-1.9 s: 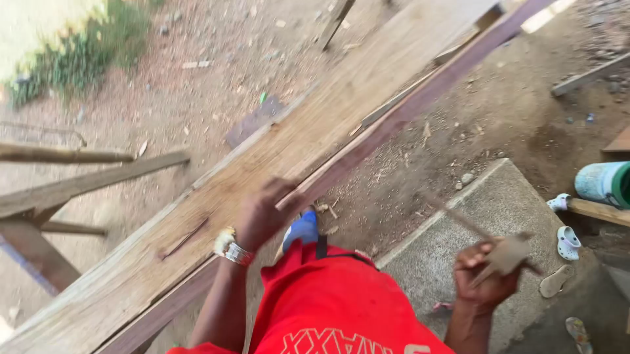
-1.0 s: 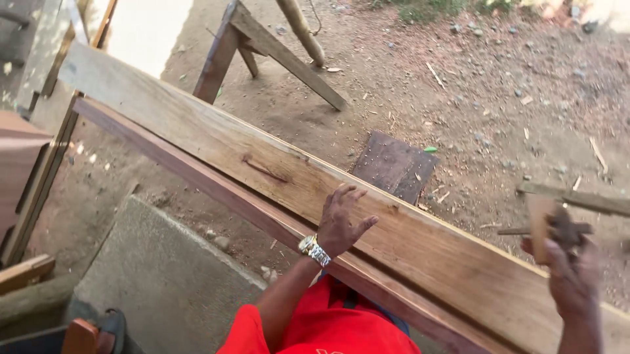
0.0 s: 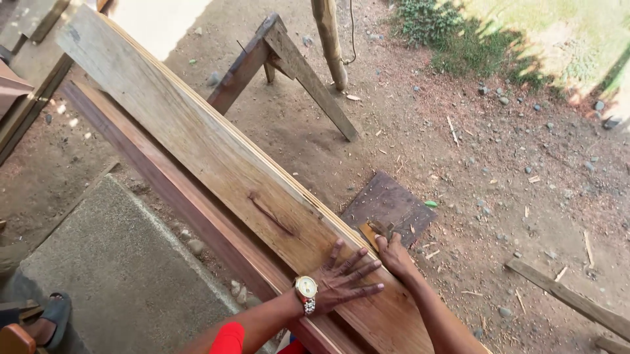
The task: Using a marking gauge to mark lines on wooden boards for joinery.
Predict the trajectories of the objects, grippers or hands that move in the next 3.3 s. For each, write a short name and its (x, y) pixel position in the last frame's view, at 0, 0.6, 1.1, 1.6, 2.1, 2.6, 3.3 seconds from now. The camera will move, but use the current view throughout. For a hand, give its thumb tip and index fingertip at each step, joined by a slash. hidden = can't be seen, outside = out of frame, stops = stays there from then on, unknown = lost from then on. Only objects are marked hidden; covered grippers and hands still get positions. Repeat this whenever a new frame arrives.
wooden marking gauge: (376, 233) (442, 227) outside outside outside outside outside
pair of long grooved wooden boards: (281, 218) (281, 218) (281, 218) outside outside outside outside
left hand: (354, 295)/(382, 290) (367, 309)/(408, 261) (462, 318)/(461, 292) (464, 320)/(453, 288) (455, 320)/(486, 271) (440, 327)/(493, 291) (436, 313)/(482, 290)
right hand: (379, 235)/(391, 237) (431, 233)/(442, 228) outside outside outside outside outside

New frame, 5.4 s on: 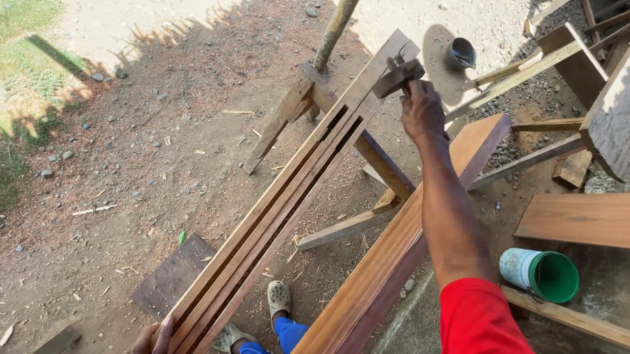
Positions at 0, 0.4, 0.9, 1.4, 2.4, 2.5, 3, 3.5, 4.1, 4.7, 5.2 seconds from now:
wooden marking gauge: (399, 78) (405, 80) (393, 90) (376, 135) (375, 126) (376, 126) (376, 126) (376, 126) (379, 127) stops
right hand: (409, 94)/(416, 81) (409, 101)/(416, 87) (398, 108)/(404, 101) (388, 144)/(390, 141) (385, 132)/(390, 135) (385, 132)/(388, 134) (383, 129)/(389, 138) (383, 131)/(386, 133) stops

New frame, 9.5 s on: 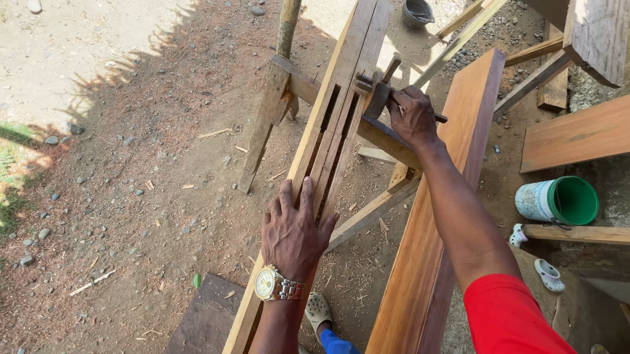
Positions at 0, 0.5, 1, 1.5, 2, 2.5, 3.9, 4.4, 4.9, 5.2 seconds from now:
wooden marking gauge: (377, 95) (377, 94) (377, 94) (377, 95) (376, 96) (379, 95) (385, 42) (377, 56) (383, 61) (385, 52)
right hand: (390, 100)/(388, 96) (388, 101)/(388, 93) (388, 102)/(390, 91) (388, 103)/(388, 93) (389, 102)/(388, 94) (393, 101)/(392, 80) (387, 61)/(378, 62) (385, 63)/(378, 67) (389, 77)/(382, 82) (402, 62)/(393, 59)

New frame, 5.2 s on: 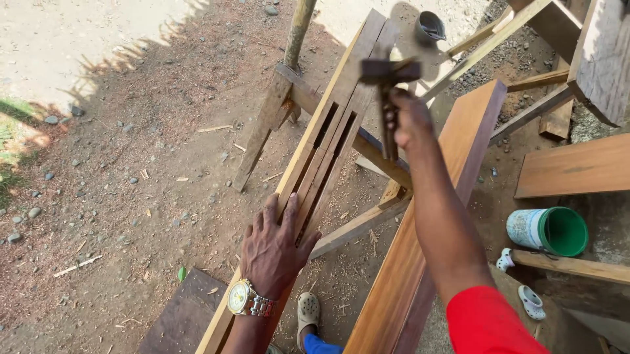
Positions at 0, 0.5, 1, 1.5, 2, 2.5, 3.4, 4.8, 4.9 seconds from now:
wooden marking gauge: (389, 73) (400, 69) (385, 82) (343, 241) (347, 256) (394, 153) (370, 121) (378, 116) (379, 113)
left hand: (319, 235)/(291, 196) (319, 238)/(292, 196) (318, 237)/(291, 196) (306, 228)/(318, 209) (322, 233)/(335, 231) (327, 224)/(319, 210) (332, 226)/(326, 216) stops
right hand: (405, 84)/(397, 80) (393, 97)/(386, 95) (386, 99)/(383, 91) (365, 241)/(360, 228) (393, 249)/(363, 239) (418, 146)/(398, 137) (382, 110)/(381, 107) (376, 116)/(383, 104) (378, 115)/(385, 102)

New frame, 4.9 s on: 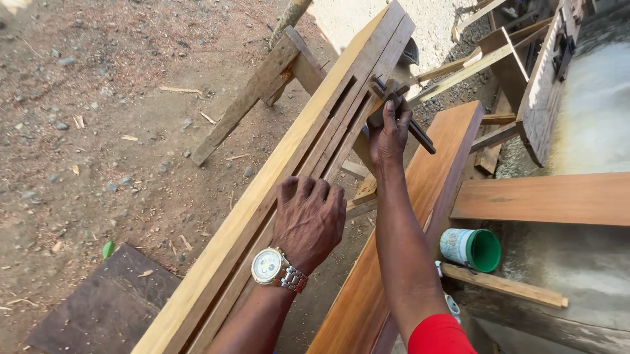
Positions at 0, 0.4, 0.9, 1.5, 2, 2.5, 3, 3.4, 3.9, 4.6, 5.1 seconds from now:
wooden marking gauge: (389, 102) (388, 95) (390, 100) (462, 53) (451, 41) (456, 37) (402, 111) (387, 104) (389, 97) (461, 72) (441, 13)
left hand: (343, 202)/(335, 194) (334, 205)/(333, 195) (333, 208)/(333, 195) (334, 213)/(333, 201) (335, 211)/(333, 200) (334, 209)/(333, 201) (335, 210)/(333, 203) (334, 211)/(332, 200) (331, 208)/(331, 200) (331, 212)/(331, 201) (331, 215)/(330, 206)
right hand: (389, 102)/(395, 93) (390, 102)/(400, 89) (400, 98)/(405, 88) (494, 59)/(467, 43) (479, 42)/(461, 29) (481, 37)/(460, 28) (411, 115)/(414, 107) (392, 111)/(398, 98) (387, 108)/(398, 94) (489, 88)/(481, 75) (472, 7)/outside

